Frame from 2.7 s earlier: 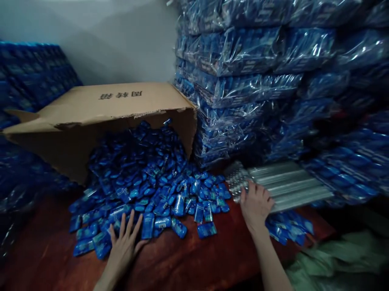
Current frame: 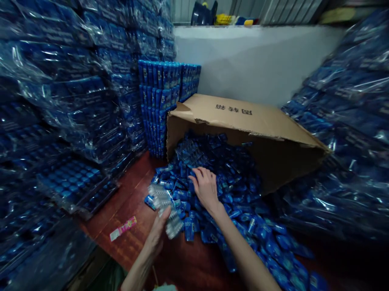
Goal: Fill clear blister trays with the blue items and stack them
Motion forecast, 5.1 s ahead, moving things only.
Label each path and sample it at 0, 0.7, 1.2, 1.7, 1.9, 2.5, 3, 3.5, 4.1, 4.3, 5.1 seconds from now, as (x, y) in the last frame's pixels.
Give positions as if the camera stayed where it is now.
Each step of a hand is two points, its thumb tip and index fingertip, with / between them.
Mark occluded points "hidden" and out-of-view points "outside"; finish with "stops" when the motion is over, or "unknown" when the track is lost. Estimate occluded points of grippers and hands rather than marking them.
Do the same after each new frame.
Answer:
clear blister tray: (165, 209) (168, 207) (173, 205) (171, 204) (176, 204) (173, 204) (158, 201) (165, 189) stops
clear blister tray: (191, 154) (200, 152) (200, 152) (200, 152) (200, 152) (200, 152) hidden hidden hidden hidden hidden
clear blister tray: hidden hidden hidden (227, 164) (221, 156) (221, 156) (221, 156) (221, 156) hidden hidden hidden
clear blister tray: hidden hidden hidden hidden hidden hidden (189, 156) (202, 153) hidden hidden hidden
clear blister tray: hidden hidden hidden hidden hidden hidden hidden (175, 181) (206, 158) stops
clear blister tray: hidden hidden hidden hidden hidden hidden hidden hidden (138, 202) (132, 199) (178, 198)
left hand: (170, 206)/(176, 202) (175, 208)/(167, 197) (179, 208)/(175, 199) (177, 204)/(176, 198) (182, 206)/(180, 199) (177, 207)/(171, 196) (165, 199)/(165, 194) (171, 198)/(169, 187) (147, 205)/(140, 206) (133, 203)/(130, 205) (184, 221)/(174, 196)
right hand: (191, 177)/(191, 173) (174, 224)/(173, 218) (188, 217)/(184, 220) (237, 180)/(239, 176) (209, 197)/(208, 193) (177, 223)/(180, 228) (193, 173)/(192, 177) (181, 196)/(179, 204) (204, 169)/(204, 168) (194, 183)/(192, 180) (181, 210)/(178, 201)

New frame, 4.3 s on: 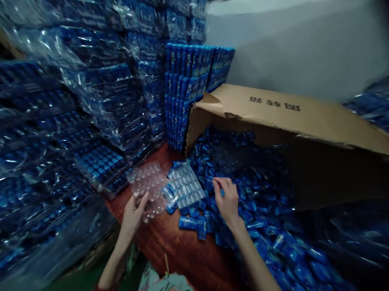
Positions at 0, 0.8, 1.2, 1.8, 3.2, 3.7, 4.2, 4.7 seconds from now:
clear blister tray: (149, 189) (196, 197) (202, 196) (204, 200) (205, 208) (206, 214) (204, 216) (212, 206)
left hand: (150, 194)/(147, 195) (201, 222)/(190, 193) (204, 228)/(193, 195) (206, 230)/(197, 196) (205, 225)/(200, 205) (207, 234)/(202, 206) (200, 229)/(198, 207) (205, 239)/(196, 202)
right hand: (214, 183)/(211, 180) (198, 210)/(195, 200) (196, 219)/(197, 204) (200, 219)/(199, 205) (204, 223)/(202, 208) (202, 224)/(202, 214) (202, 225)/(200, 214) (204, 228)/(204, 215)

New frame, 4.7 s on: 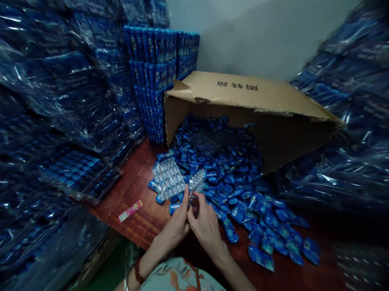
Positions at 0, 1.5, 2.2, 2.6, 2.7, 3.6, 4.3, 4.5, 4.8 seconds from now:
clear blister tray: (168, 179) (168, 179) (168, 179) (155, 182) (161, 180) (184, 192) (158, 184) (160, 183) (160, 170)
clear blister tray: (196, 186) (171, 156) (221, 177) (222, 173) stops
clear blister tray: hidden hidden hidden hidden hidden (185, 191) (196, 126) (207, 139) (207, 139)
left hand: (194, 216)/(182, 187) (172, 168)/(155, 162) (184, 175)/(178, 163) (153, 181)/(146, 177) (161, 189)/(157, 183) (186, 205)/(171, 181) (146, 186)/(147, 180) (152, 189)/(148, 180) (165, 192)/(159, 178)
right hand: (192, 207)/(191, 196) (181, 183)/(194, 163) (238, 170)/(237, 165) (177, 200)/(174, 191) (169, 201)/(167, 190) (186, 196)/(183, 200) (196, 140)/(193, 141) (180, 149)/(179, 147) (156, 189)/(157, 192)

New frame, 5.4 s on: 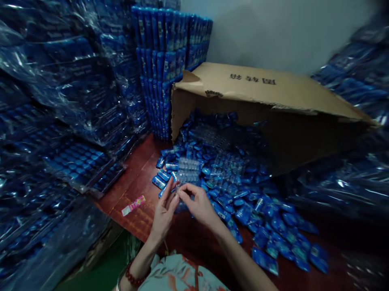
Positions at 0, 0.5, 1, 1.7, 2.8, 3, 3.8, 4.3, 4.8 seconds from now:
clear blister tray: (185, 176) (204, 190) (188, 190) (197, 210) (204, 237) stops
clear blister tray: (189, 173) (206, 186) (241, 143) stops
small blue packet: hidden hidden hidden hidden (181, 205) (181, 205) (182, 204) (194, 220) (196, 220)
small blue packet: hidden hidden hidden hidden hidden (202, 201) (202, 199) (206, 229) (207, 223)
left hand: (178, 195)/(172, 178) (191, 201)/(178, 177) (176, 191)/(164, 178) (185, 216)/(167, 197) (173, 197)/(175, 195) (174, 207)/(174, 200) (177, 207)/(177, 201) (184, 226)/(194, 224) (191, 230)/(201, 223)
right hand: (180, 191)/(177, 197) (207, 220)/(205, 226) (257, 158)/(247, 157) (213, 217)/(211, 206) (221, 223)/(219, 213) (206, 226)/(205, 220) (202, 203)/(200, 197) (218, 242)/(206, 226) (211, 234)/(200, 219)

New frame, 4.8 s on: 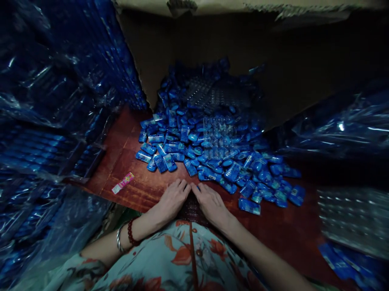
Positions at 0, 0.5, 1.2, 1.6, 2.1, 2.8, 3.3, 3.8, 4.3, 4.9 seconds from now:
small blue packet: (185, 187) (180, 179) stops
small blue packet: hidden (168, 167) (164, 165) (163, 190) (174, 200) (167, 192) (172, 187) (178, 185) stops
small blue packet: hidden hidden (187, 163) (189, 168) (194, 196) (184, 191) (185, 190) (189, 188) stops
small blue packet: hidden hidden hidden (153, 164) (153, 164) (153, 164) (153, 164) (153, 164) (161, 167) (157, 180)
small blue packet: (249, 206) (249, 206) (249, 206) (249, 206) (249, 206) (249, 206) (249, 206) (244, 205) (225, 209) (197, 192)
left hand: (182, 195)/(191, 188) (174, 170)/(172, 156) (169, 167)/(170, 155) (172, 183)/(174, 177) (175, 204)/(180, 194) (174, 191)/(175, 181) (174, 189)/(182, 185) (156, 179)/(159, 169) (163, 172)/(158, 167) (159, 183)/(156, 168)
right hand: (200, 196)/(190, 184) (192, 170)/(188, 165) (192, 171)/(185, 167) (192, 170)/(187, 162) (202, 200)/(200, 192) (193, 193)/(184, 189) (191, 190)/(181, 183) (240, 207)/(238, 195) (222, 212)/(218, 203) (202, 199)/(190, 192)

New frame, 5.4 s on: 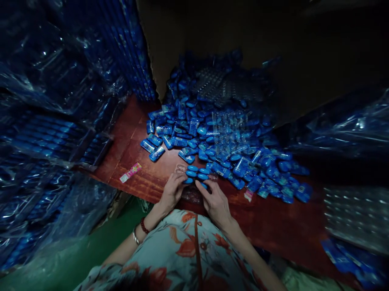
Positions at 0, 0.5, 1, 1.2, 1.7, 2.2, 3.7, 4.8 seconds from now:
small blue packet: (157, 154) (157, 154) (157, 154) (157, 154) (158, 154) (181, 192) (186, 186) (186, 186)
small blue packet: hidden hidden hidden (222, 171) (218, 170) (203, 194) (197, 193) (197, 193)
small blue packet: hidden hidden hidden hidden (186, 157) (186, 157) (187, 152) (185, 197)
small blue packet: hidden hidden hidden hidden hidden hidden (216, 178) (197, 198)
left hand: (184, 184)/(188, 180) (186, 186)/(195, 181) (185, 184)/(195, 182) (181, 187)/(192, 180) (158, 158)/(156, 151) (174, 196)/(179, 188) (181, 158)/(189, 155) (180, 196)/(187, 192)
right hand: (207, 192)/(195, 181) (207, 189)/(197, 183) (205, 189)/(194, 182) (202, 190)/(194, 183) (223, 176)/(219, 166) (210, 201)/(203, 192) (218, 179)/(214, 173) (200, 200)/(195, 199)

